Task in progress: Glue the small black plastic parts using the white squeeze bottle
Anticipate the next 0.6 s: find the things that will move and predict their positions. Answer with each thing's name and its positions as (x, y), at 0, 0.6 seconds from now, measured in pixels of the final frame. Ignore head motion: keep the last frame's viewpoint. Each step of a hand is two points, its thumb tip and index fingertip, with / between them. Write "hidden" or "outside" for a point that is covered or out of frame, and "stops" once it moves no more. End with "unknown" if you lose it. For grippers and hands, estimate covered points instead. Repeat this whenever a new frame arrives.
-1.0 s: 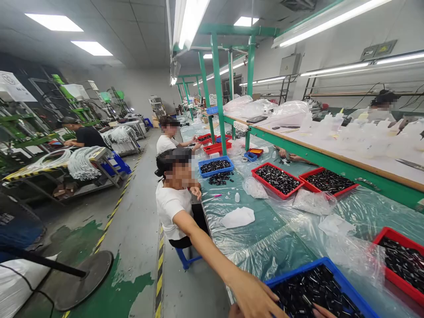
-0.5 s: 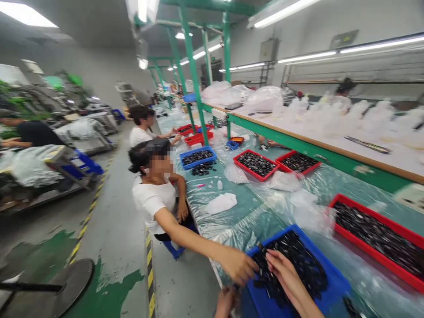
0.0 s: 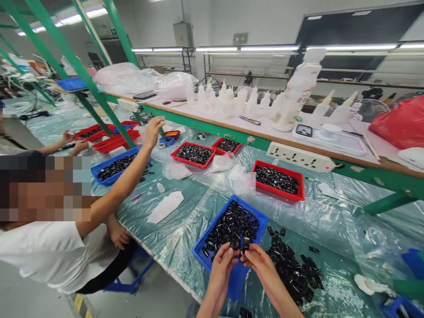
small black plastic part: (246, 245) (273, 239)
small black plastic part: (235, 245) (258, 248)
left hand: (229, 242)/(232, 243) (251, 243)/(248, 242)
right hand: (246, 246)/(244, 249) (274, 257)/(269, 251)

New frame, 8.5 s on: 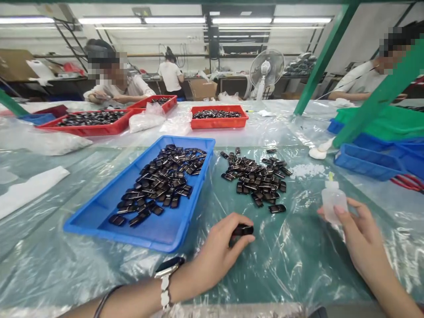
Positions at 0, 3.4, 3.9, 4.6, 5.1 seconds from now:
white squeeze bottle: (334, 202) hidden (310, 269) (310, 209) (301, 204)
small black plastic part: (242, 231) (249, 249) (251, 252) (228, 218) (233, 225)
left hand: (253, 238)/(253, 233) (254, 255)/(264, 238) (259, 264)/(268, 238) (229, 212)/(237, 217) (230, 224)/(236, 215)

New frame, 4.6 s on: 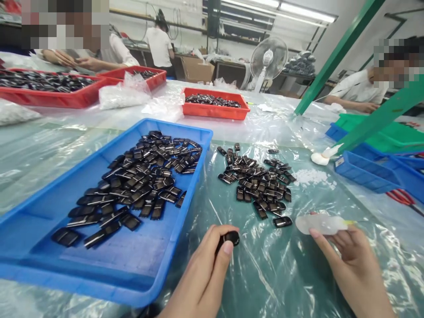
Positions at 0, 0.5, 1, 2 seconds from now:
small black plastic part: (229, 238) (233, 243) (244, 260) hidden
left hand: (234, 233)/(239, 234) (233, 247)/(238, 232) (243, 265)/(255, 256) (178, 220)/(180, 181)
right hand: (312, 233)/(330, 223) (253, 243)/(241, 242) (264, 261)/(263, 269) (353, 239)/(371, 219)

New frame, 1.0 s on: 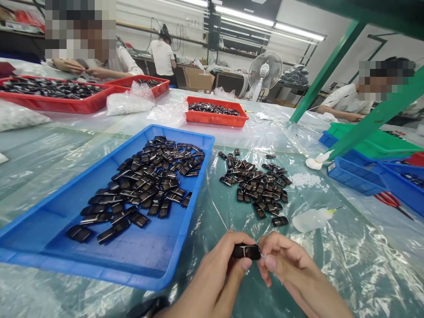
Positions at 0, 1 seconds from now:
left hand: (245, 257)/(256, 249) (189, 215)/(193, 178)
right hand: (264, 252)/(263, 260) (343, 234)/(359, 217)

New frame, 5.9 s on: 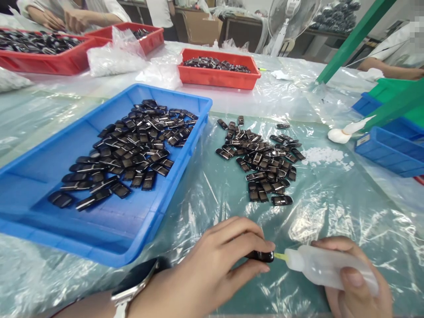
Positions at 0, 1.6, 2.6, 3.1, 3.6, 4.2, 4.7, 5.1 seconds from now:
white squeeze bottle: hidden hidden (326, 264) (328, 265) (377, 260) (342, 212) stops
small black plastic part: (262, 255) (261, 245) (260, 246) (261, 245) (236, 201) (238, 211) (250, 226) (257, 233)
left hand: (268, 266)/(276, 256) (259, 250)/(274, 240) (257, 250)/(274, 242) (260, 250)/(275, 240) (238, 205)/(247, 197) (242, 214)/(247, 205) (250, 231)/(261, 222) (253, 238)/(271, 232)

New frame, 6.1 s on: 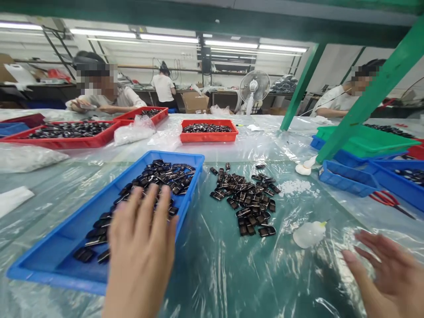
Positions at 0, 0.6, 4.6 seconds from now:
white squeeze bottle: (309, 234) (313, 238) (308, 286)
small black plastic part: hidden (244, 229) (255, 266)
left hand: (178, 223)/(178, 197) (241, 232)/(248, 230) (256, 274)/(265, 261)
right hand: (338, 249)/(365, 235) (305, 242)/(309, 228) (312, 284)/(313, 282)

